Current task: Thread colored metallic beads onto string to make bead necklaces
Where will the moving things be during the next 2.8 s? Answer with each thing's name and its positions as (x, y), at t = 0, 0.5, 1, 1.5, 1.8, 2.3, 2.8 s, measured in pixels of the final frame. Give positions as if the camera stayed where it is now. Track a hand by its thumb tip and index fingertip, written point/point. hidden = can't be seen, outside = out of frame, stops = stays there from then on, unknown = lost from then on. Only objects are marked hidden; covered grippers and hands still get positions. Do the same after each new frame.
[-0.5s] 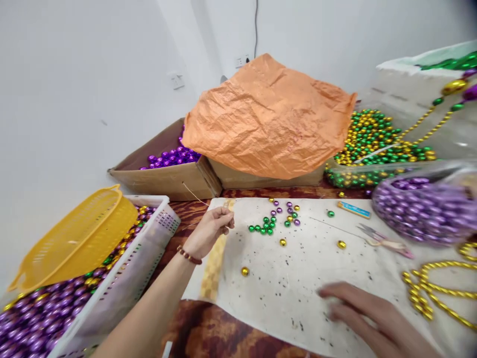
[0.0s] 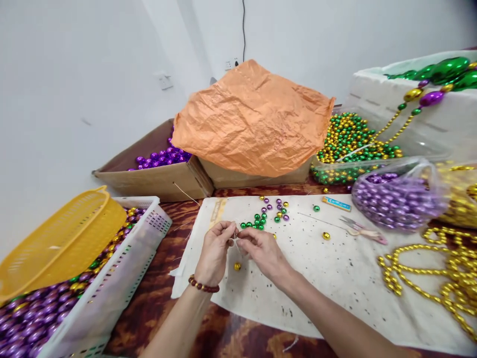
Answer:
thin white string: (230, 237) (247, 246) (274, 289) (283, 290) (279, 287) (275, 284) (285, 289)
strand of small gold beads: (406, 268) (406, 268) (406, 268) (403, 270) (425, 280) (415, 266) (422, 265)
left hand: (236, 223)/(236, 230) (242, 248)/(246, 236) unknown
right hand: (241, 241)/(235, 240) (260, 259)/(262, 267) outside (401, 232)/(400, 237) (408, 238)/(403, 244) (347, 279)/(347, 288) (360, 293)/(343, 278)

